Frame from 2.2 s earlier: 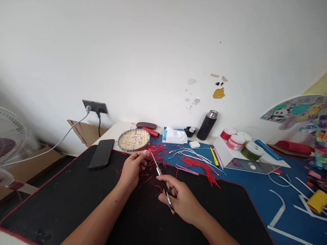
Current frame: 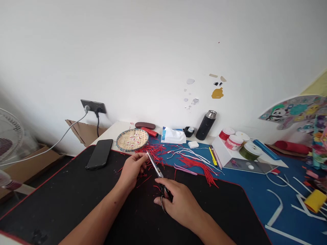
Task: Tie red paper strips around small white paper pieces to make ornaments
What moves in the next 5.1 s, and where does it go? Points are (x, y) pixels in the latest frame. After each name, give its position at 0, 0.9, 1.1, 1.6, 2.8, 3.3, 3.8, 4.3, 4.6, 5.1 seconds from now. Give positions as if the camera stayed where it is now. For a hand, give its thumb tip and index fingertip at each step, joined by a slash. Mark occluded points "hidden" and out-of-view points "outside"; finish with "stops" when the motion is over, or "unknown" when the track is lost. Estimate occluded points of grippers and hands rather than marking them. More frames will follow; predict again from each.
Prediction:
black-handled metal scissors: (161, 180) (161, 181) (161, 181) (161, 182) (155, 192) (154, 198) (155, 208) stops
small red and white paper ornament: (147, 154) (147, 155) (148, 155) (148, 156) (159, 160) (159, 160) (167, 168) (170, 171) stops
left hand: (151, 155)/(148, 158) (151, 155)/(149, 159) (151, 155)/(149, 159) (152, 156)/(149, 159) (160, 159)/(156, 161) (160, 159)/(157, 162) (169, 168)/(165, 169) (173, 173)/(168, 171) stops
right hand: (158, 201)/(154, 181) (157, 201)/(153, 183) (157, 201)/(153, 183) (158, 199)/(153, 185) (153, 216)/(150, 194) (155, 220)/(152, 211) (170, 171)/(166, 175) (173, 169)/(168, 175) (172, 169)/(170, 176) (169, 172)/(168, 178)

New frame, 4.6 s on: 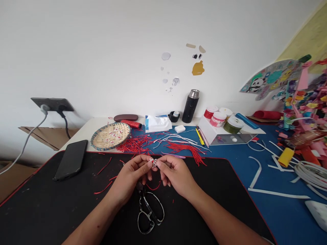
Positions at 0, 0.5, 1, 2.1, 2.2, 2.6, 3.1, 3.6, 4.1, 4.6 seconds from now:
left hand: (155, 163)/(153, 163) (155, 163)/(154, 164) (158, 166)/(157, 163) (158, 166)/(155, 174) (158, 166)/(155, 174) (158, 166)/(154, 176) (157, 164)/(153, 174) (157, 166)/(153, 175) (158, 167)/(156, 162) (159, 170)/(156, 166)

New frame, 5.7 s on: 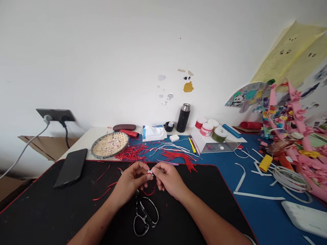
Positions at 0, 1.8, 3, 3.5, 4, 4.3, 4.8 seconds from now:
white paper strip: hidden hidden hidden hidden (173, 150) (176, 150) (166, 154)
left hand: (154, 174)/(149, 171) (104, 144)/(101, 144) (159, 147)/(160, 148) (162, 146)/(161, 149) (160, 151)/(164, 150) (163, 147)/(163, 150) (149, 153)/(145, 153)
right hand: (151, 168)/(152, 174) (145, 187)/(143, 190) (140, 197)/(143, 193) (140, 200)/(143, 194) (139, 200)/(143, 194) (139, 200)/(142, 196) (137, 196)/(137, 194)

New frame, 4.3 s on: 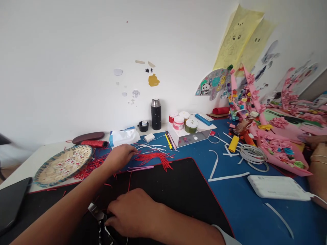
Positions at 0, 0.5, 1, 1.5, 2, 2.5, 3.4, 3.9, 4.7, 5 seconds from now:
white paper strip: (151, 150) (135, 160) (130, 179) (121, 177) (125, 184) (106, 199) (104, 199) (99, 216) (107, 210) (102, 196)
left hand: (135, 152)/(138, 154) (109, 166)/(109, 165) unknown
right hand: (103, 225)/(111, 216) (98, 223)/(101, 219) (104, 192)/(107, 197) (124, 165)/(118, 176) (111, 183)/(105, 188) (103, 208)/(95, 213) (106, 198)/(103, 197) (107, 196)/(105, 197) (106, 208)/(96, 210) (103, 204)/(103, 204)

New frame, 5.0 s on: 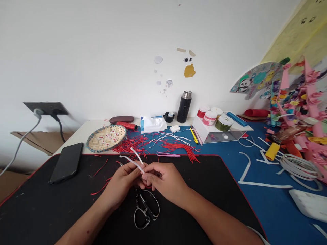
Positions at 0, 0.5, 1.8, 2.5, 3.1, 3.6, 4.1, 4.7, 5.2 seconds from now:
white paper strip: (141, 169) (139, 162) (144, 168) (144, 165) (141, 170) (142, 166) (141, 166) (142, 170) (143, 170)
left hand: (148, 168)/(148, 170) (143, 166)/(146, 160) (146, 165)/(146, 166) (141, 164)/(141, 164) (141, 164)/(137, 170) (142, 168)/(138, 174) (140, 166)/(141, 160) (141, 168)/(140, 170) (142, 169)/(141, 171)
right hand: (142, 176)/(140, 176) (144, 174)/(146, 169) (147, 168)/(146, 174) (149, 168)/(148, 173) (147, 171)/(144, 178) (149, 168)/(144, 174) (147, 170)/(142, 176) (145, 173)/(143, 180) (145, 173)/(143, 179)

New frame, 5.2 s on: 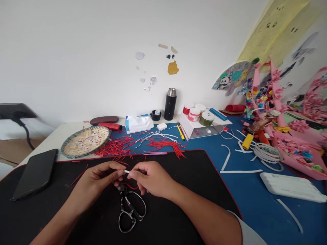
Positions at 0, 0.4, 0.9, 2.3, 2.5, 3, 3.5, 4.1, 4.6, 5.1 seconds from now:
white paper strip: (127, 171) (126, 171) (126, 171) (122, 170) (121, 170) (120, 167) (119, 163) (114, 165) (114, 167) (114, 168)
left hand: (125, 171)/(125, 173) (123, 169)/(125, 168) (124, 170)/(125, 168) (116, 165)/(117, 159) (116, 164)/(116, 158) (110, 159)/(109, 153) (126, 169)/(129, 165) (124, 169)/(127, 167) (120, 170)/(123, 168) (118, 170)/(121, 168)
right hand: (130, 175)/(128, 181) (131, 175)/(128, 180) (130, 175)/(129, 180) (132, 176)/(129, 184) (131, 177)/(128, 186) (131, 176)/(128, 186) (129, 174)/(128, 184) (126, 174)/(127, 186) (126, 175)/(126, 188) (126, 173)/(128, 184)

